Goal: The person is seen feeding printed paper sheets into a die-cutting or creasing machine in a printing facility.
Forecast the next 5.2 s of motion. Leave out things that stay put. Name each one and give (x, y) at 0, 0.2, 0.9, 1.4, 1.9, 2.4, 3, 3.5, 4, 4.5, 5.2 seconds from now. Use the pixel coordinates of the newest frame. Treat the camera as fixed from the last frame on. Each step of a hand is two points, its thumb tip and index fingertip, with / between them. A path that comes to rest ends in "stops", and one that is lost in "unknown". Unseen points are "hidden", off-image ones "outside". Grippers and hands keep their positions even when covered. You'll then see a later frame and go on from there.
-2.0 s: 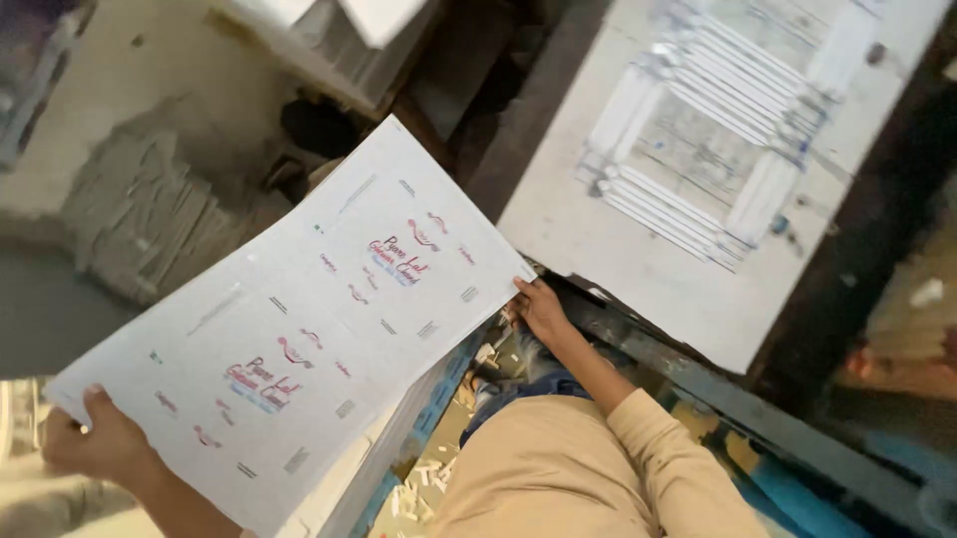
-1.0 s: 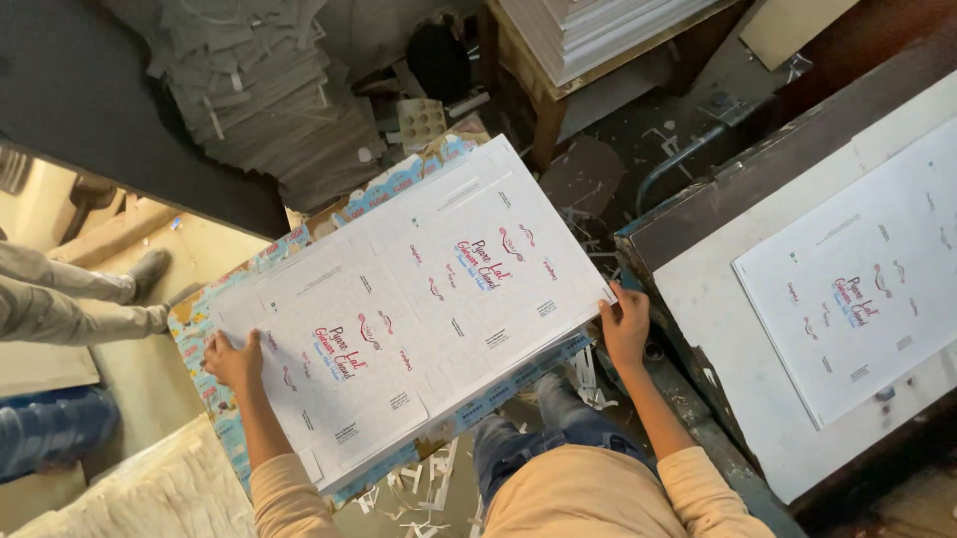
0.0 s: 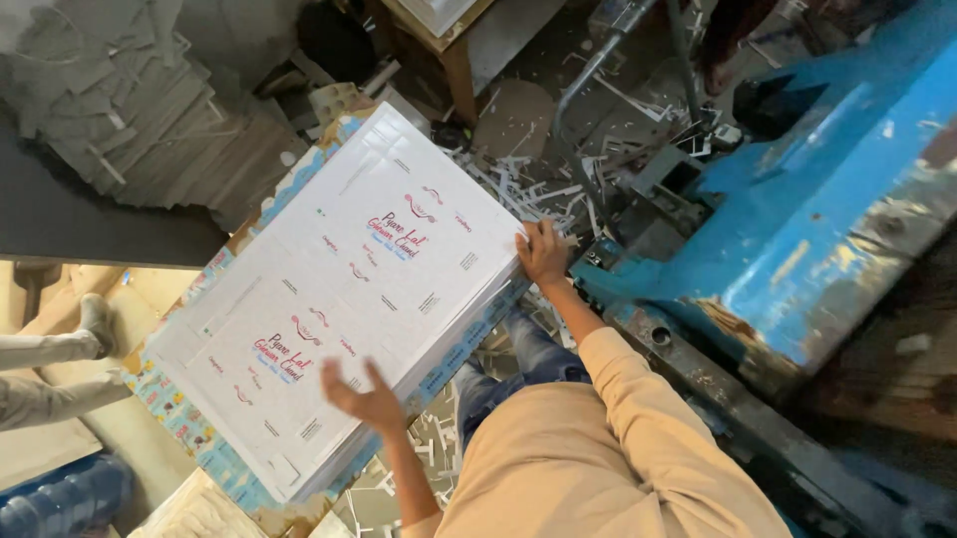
white printed paper sheet: hidden hidden hidden outside (562, 190) (383, 295) (367, 294) (379, 292) (384, 280) stops
left hand: (358, 364)/(329, 367) (477, 351)/(465, 337) (774, 494)/(843, 504) (752, 220)/(733, 206) (410, 216)/(405, 224) (205, 358)/(204, 365) (237, 375)/(216, 392) (453, 374)/(446, 369) (482, 351)/(480, 345) (577, 347)/(576, 340) (881, 342)/(871, 280)
right hand: (516, 237)/(524, 226) (519, 246)/(530, 226) (591, 335)/(599, 321) (629, 343)/(632, 323) (663, 289)/(634, 292) (548, 246)/(556, 234) (536, 238)/(555, 228) (488, 213)/(523, 187) (500, 238)/(527, 191) (608, 328)/(621, 317) (641, 344)/(647, 319)

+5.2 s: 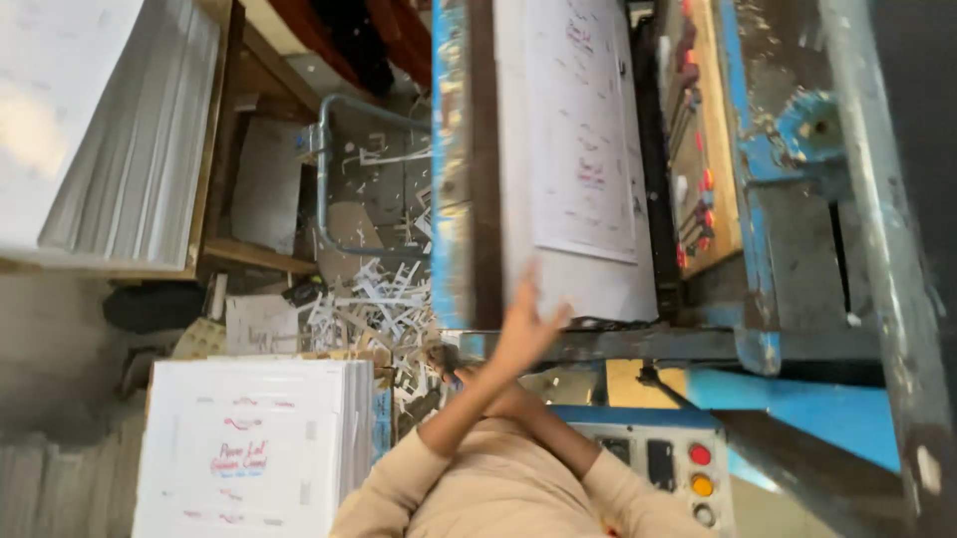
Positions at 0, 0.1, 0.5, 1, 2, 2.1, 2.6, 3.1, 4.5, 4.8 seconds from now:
white printed paper sheet: (583, 105) (583, 105) (457, 155) outside (260, 535) (267, 529) (253, 529) stops
white printed paper sheet: hidden hidden hidden hidden (350, 270) (350, 270) (350, 270) hidden (536, 131) (487, 163)
left hand: (567, 312)/(533, 266) (515, 269)/(478, 244) (373, 292)/(376, 295) outside outside outside outside (330, 503)/(311, 493) (441, 241)/(442, 248) (364, 278)/(361, 280)
right hand: (461, 412)/(459, 382) (468, 413)/(467, 380) (508, 372)/(508, 363) (367, 369)/(365, 355) (339, 404)/(338, 363) (342, 402)/(344, 362) (377, 416)/(379, 402) (363, 435)/(371, 440) (520, 406)/(525, 393) (544, 363)/(538, 360)

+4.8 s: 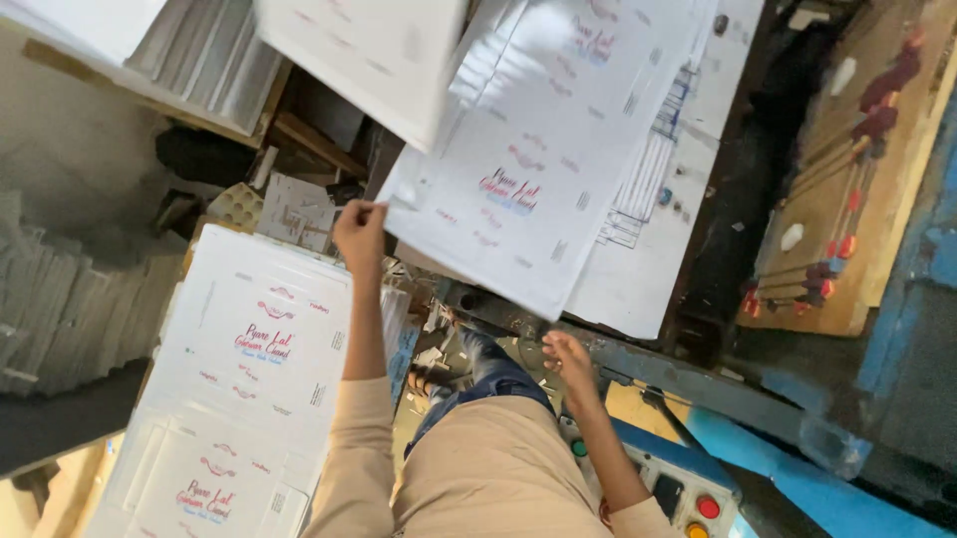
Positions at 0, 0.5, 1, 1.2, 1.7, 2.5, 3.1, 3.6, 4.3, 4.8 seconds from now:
white printed paper sheet: (550, 112) (220, 380) (193, 432) (197, 433) (212, 423) (218, 425) (246, 391) (246, 391) hidden hidden
white printed paper sheet: (366, 37) (366, 37) (366, 37) (366, 37) (366, 37) hidden hidden (637, 82) (221, 417) (196, 441)
left hand: (381, 209)/(377, 211) outside outside (59, 534)/outside outside outside (397, 443)/(387, 417) (515, 191)/(499, 183) outside (70, 531)/outside
right hand: (546, 344)/(542, 337) (435, 270)/(433, 264) (346, 333)/(349, 330) (342, 334)/(346, 332) (349, 336)/(375, 336) (343, 388)/(354, 392) (428, 385)/(421, 356) (528, 361)/(533, 344) (387, 289)/(388, 283) (364, 307)/(368, 298)

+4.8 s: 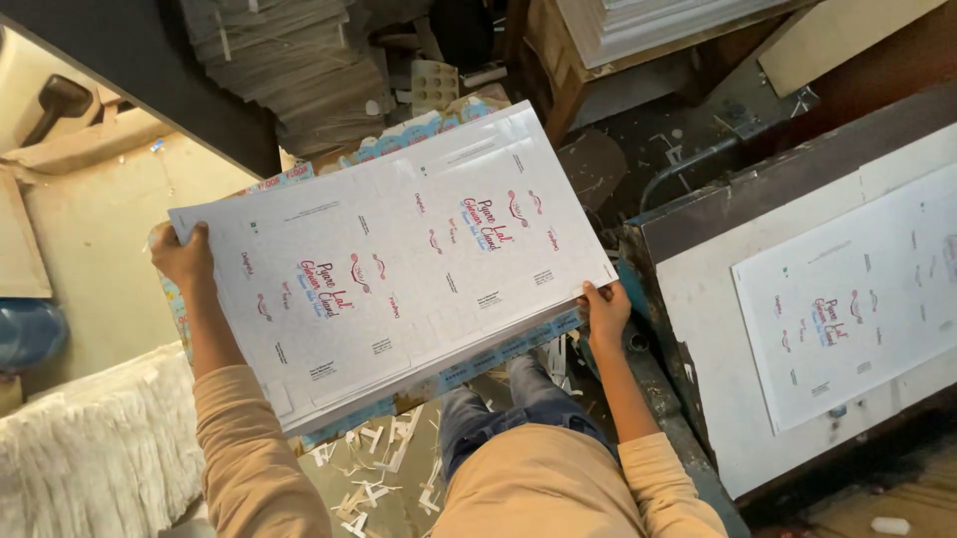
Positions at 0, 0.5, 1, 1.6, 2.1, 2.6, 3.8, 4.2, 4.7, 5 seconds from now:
white printed paper sheet: (401, 262) (375, 244) (368, 262) (373, 256) (398, 244) (413, 228) hidden hidden hidden hidden
white printed paper sheet: (882, 296) (882, 296) (882, 296) (882, 296) (882, 296) (882, 296) (518, 250) (419, 267) (405, 259) (410, 259)
left hand: (200, 221)/(192, 226) (209, 221)/(157, 205) (238, 219)/(215, 221) (230, 202)/(207, 216) (496, 98)/(470, 95) (533, 88)/(508, 75) (316, 164)/(306, 149) (214, 234)/(203, 238) (246, 252)/(206, 247) (257, 256)/(215, 253)
right hand: (586, 282)/(591, 277) (550, 298)/(572, 289) (291, 423)/(299, 426) (276, 405)/(283, 420) (597, 296)/(566, 290) (576, 255)/(540, 245) (635, 298)/(631, 290) (597, 274)/(600, 269) (591, 273)/(608, 258) (590, 271)/(605, 255)

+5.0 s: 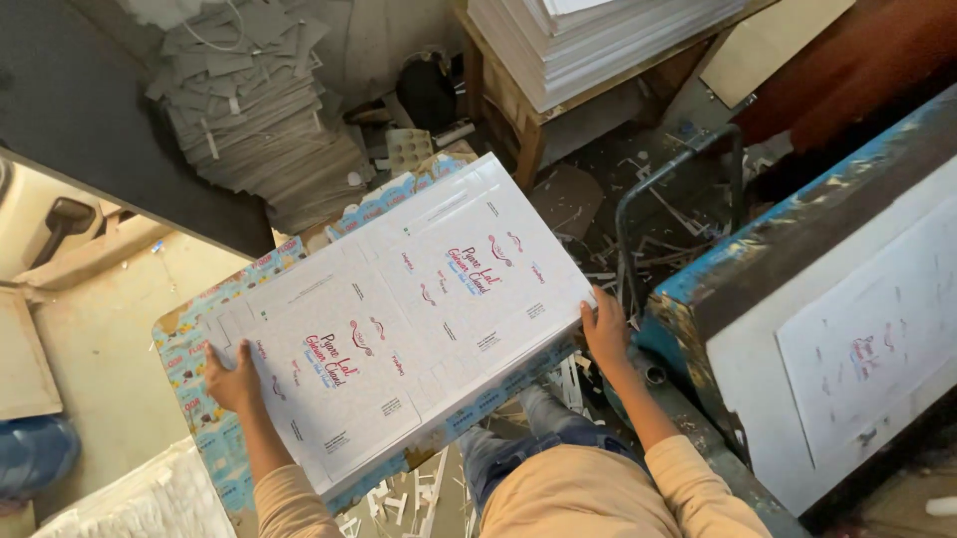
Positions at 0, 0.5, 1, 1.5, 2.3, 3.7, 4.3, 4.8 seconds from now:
white printed paper sheet: (897, 321) (897, 321) (897, 321) (897, 321) (849, 269) (405, 323) (394, 317) (423, 314)
left hand: (248, 339)/(206, 342) (406, 355)/(384, 343) (496, 383)/(478, 361) (501, 374)/(487, 349) (722, 263)/(719, 254) (197, 327)/(163, 318) (212, 328)/(192, 324) (244, 340)/(215, 338)
right hand: (583, 303)/(595, 285) (576, 256)/(580, 255) (558, 253)/(566, 255) (547, 243)/(548, 245) (632, 300)/(653, 281) (549, 337)/(550, 337) (546, 337)/(546, 337) (578, 333)/(585, 343)

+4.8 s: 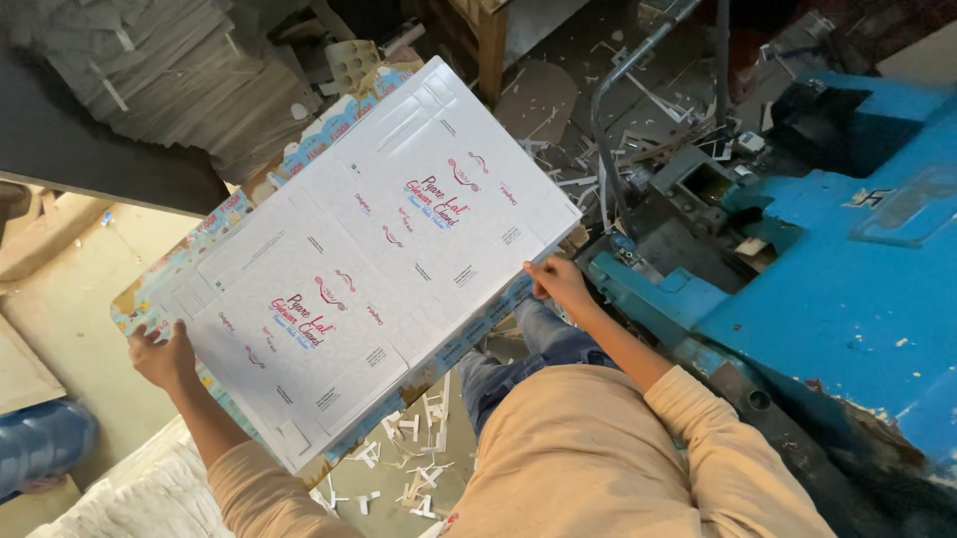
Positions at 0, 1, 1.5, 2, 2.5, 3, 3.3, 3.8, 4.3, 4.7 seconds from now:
white printed paper sheet: (374, 266) (365, 261) (377, 265) (356, 264) (352, 264) (349, 259) (354, 265) (361, 259) (383, 230) (383, 230)
right hand: (532, 265)/(541, 273) (558, 224)/(559, 211) (564, 239)/(566, 217) (554, 221)/(552, 203) (553, 196)/(554, 185) (443, 112)/(458, 110) (432, 129)/(455, 108) (434, 126)/(453, 103) (535, 240)/(544, 226) (625, 311)/(628, 302)

